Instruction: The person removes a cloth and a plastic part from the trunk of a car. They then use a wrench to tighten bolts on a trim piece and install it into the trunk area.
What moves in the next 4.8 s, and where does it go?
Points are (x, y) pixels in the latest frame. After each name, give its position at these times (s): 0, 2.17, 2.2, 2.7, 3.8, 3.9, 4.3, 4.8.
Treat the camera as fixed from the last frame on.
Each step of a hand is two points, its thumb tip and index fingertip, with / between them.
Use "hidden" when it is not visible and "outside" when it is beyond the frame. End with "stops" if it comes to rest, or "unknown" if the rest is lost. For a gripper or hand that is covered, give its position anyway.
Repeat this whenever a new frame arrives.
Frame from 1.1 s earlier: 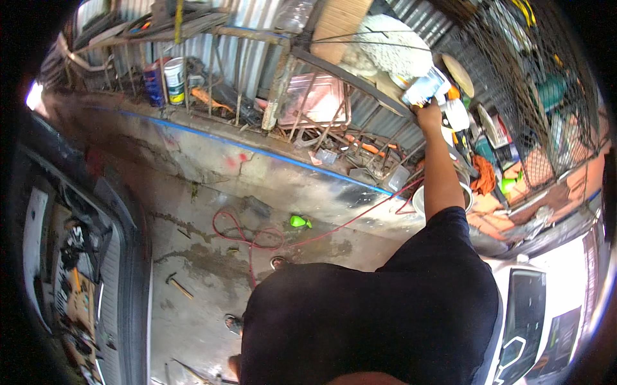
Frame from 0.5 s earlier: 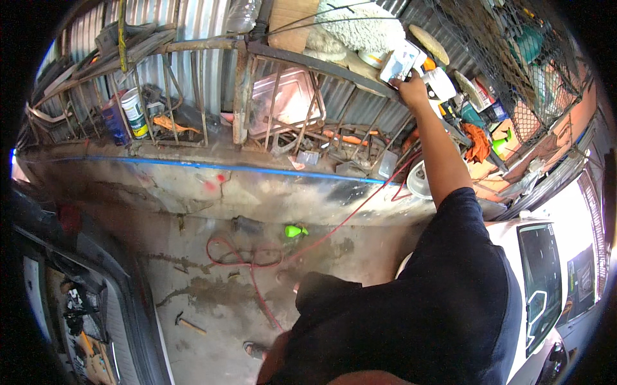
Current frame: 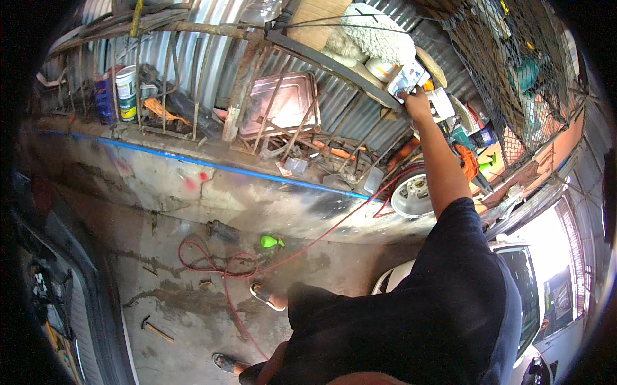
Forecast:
smartphone: (407, 79) (403, 80) (405, 81) (398, 83) (392, 79) stops
left hand: (252, 356)/(249, 360) (263, 349)/(259, 354) (264, 348)/(260, 353) (184, 368)/(183, 374) outside outside outside outside
right hand: (400, 95)/(409, 90) (393, 87)/(414, 92) (393, 86)/(413, 92) (387, 103)/(413, 92) (381, 99)/(406, 85) stops

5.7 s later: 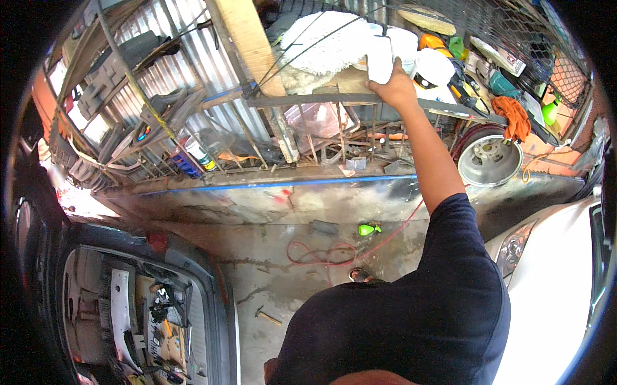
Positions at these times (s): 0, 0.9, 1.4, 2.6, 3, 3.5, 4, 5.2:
smartphone: (380, 60) (398, 34) (394, 44) hidden hidden hidden hidden hidden
small black pouch: hidden (131, 350) (131, 350) (131, 350) (131, 350) (131, 350) (131, 350) (158, 340)
left hand: (285, 360)/(281, 360) (303, 364)/(302, 365) (304, 368)/(302, 368) (317, 368)/(319, 372) outside outside outside (141, 381)/(142, 384)
right hand: (371, 84)/(402, 59) (382, 54)/(403, 46) (377, 59)/(406, 56) (305, 255)/(292, 241) (291, 318)/(277, 310) (233, 331)/(224, 326) (142, 343)/(134, 344) (156, 324)/(153, 323)

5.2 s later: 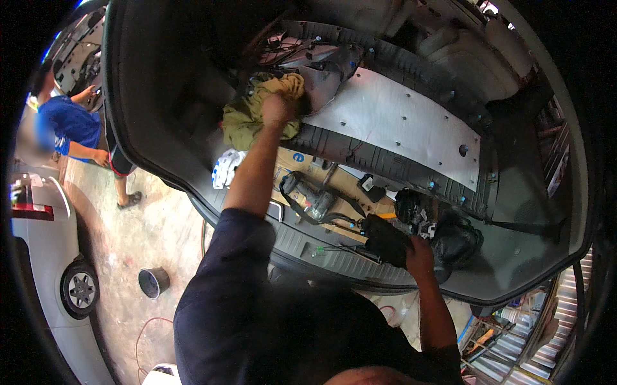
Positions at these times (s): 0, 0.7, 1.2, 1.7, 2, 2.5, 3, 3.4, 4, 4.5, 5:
small black pouch: (386, 240) (387, 224) (390, 209) (385, 219) (381, 222) stops
olive green cloth: (256, 113) (229, 154) (232, 162) stops
dark gray angular plastic part: (324, 75) (324, 75) (324, 75) (328, 70) (359, 112) (410, 223) (413, 261) (416, 238) (428, 279) (426, 251) (421, 212)
large gray trim panel with white pad: (390, 120) (390, 120) (390, 120) (390, 120) (390, 120) (390, 120) (390, 120) (391, 121) (399, 127) (398, 125) (403, 129)
left hand: (296, 102)/(286, 97) (214, 137)/(209, 127) (302, 126)/(285, 91) (317, 105)/(316, 92) (336, 165)/(336, 143) (347, 285)/(365, 258) (281, 228)/(278, 215) (279, 162)/(279, 145) (324, 151)/(318, 147) (325, 130)/(321, 123) (328, 147)/(323, 141)
right hand: (409, 250)/(410, 238) (405, 233)/(408, 225) (393, 233)/(399, 221) (388, 235)/(400, 225) (387, 196)/(385, 185) (419, 245)/(416, 236) (411, 291)/(412, 281) (406, 270)/(409, 269) (418, 300)/(421, 296) (405, 275)/(412, 274) (403, 228)/(414, 231)

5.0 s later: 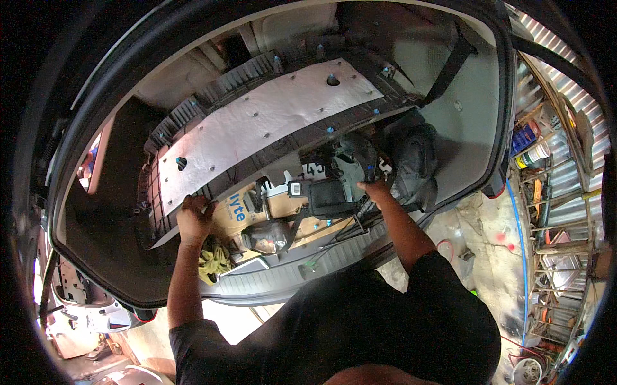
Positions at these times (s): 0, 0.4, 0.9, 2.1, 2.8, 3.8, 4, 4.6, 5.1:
dark gray angular plastic part: (359, 157) (352, 167) (352, 167) hidden hidden hidden hidden hidden hidden
large gray trim panel with white pad: (265, 123) (264, 124) (272, 111) (268, 175) (306, 199) (326, 202) (336, 202) (345, 203) (335, 205)
curved gray side trim piece: hidden hidden hidden hidden (414, 56) (427, 67) (434, 75) (433, 96) (424, 97)
left hand: (213, 205)/(206, 205) (226, 212)/(219, 212) (223, 212)/(218, 212) (186, 273)/(183, 271) (219, 273)/(217, 261) (332, 117)/(319, 110) (339, 119)/(321, 114) (375, 99)/(368, 100) (450, 94)/(433, 95)
right hand: (356, 185)/(373, 176) (400, 128)/(395, 133) (390, 90)/(387, 90) (400, 231)/(396, 218) (363, 279)/(360, 272) (400, 290)/(393, 275) (448, 262)/(451, 249) (435, 160)/(448, 155) (440, 155)/(455, 154)

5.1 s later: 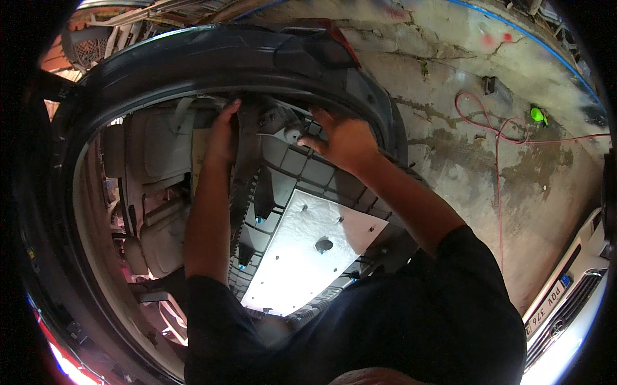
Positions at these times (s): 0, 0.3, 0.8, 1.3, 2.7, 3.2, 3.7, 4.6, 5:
large gray trim panel with white pad: (308, 252) (308, 249) (306, 249) (305, 249) (290, 245) (291, 247) (294, 246) (284, 236) (295, 241)
curved gray side trim piece: (249, 104) (250, 105) (250, 105) (251, 105) (244, 90) (248, 88) (246, 85) (252, 87) (289, 84)
left hand: (236, 98)/(244, 99) (238, 100)/(252, 99) (236, 97)/(243, 93) (239, 93)/(243, 93) (253, 90)/(278, 92) (264, 90)/(283, 93) (249, 79)/(271, 78) (260, 85)/(288, 80) (312, 98)/(326, 96)
right hand: (303, 144)/(316, 109) (303, 144)/(319, 112) (302, 142)/(327, 120) (301, 142)/(330, 121) (287, 112)/(303, 104) (286, 108)/(299, 105) (288, 114)/(305, 108) (301, 118)/(308, 101) (351, 148)/(356, 136)

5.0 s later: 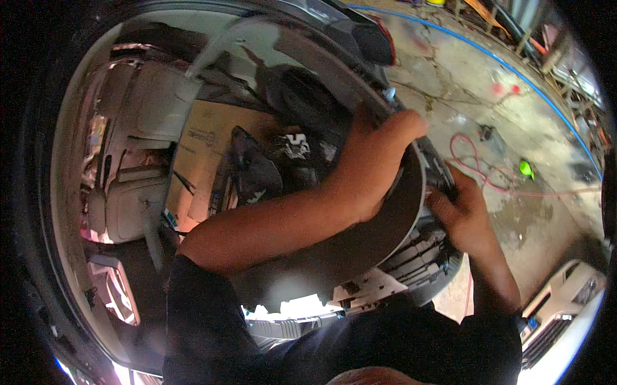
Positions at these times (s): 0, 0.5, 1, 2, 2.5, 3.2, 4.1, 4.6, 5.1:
large gray trim panel with white pad: (333, 294) (360, 330) (377, 334) (380, 339) (379, 335) (386, 334) (407, 326) (404, 335) (352, 332)
curved gray side trim piece: (342, 82) (400, 95) (418, 107) (429, 117) (425, 112) (425, 115) (432, 164) (439, 198) (251, 215)
left hand: (406, 118)/(414, 121) (434, 143)/(442, 139) (435, 149)/(446, 129) (444, 168)/(457, 136) (438, 163)/(452, 132) (438, 153)/(450, 131) (446, 133)/(435, 130) (456, 170)/(468, 131) (200, 186)/(244, 166)
right hand: (425, 192)/(423, 176) (432, 202)/(437, 184) (434, 209)/(429, 183) (467, 201)/(441, 173) (461, 185)/(432, 190) (458, 181)/(430, 189) (421, 245)/(454, 169) (471, 235)/(442, 178) (465, 217)/(443, 173)

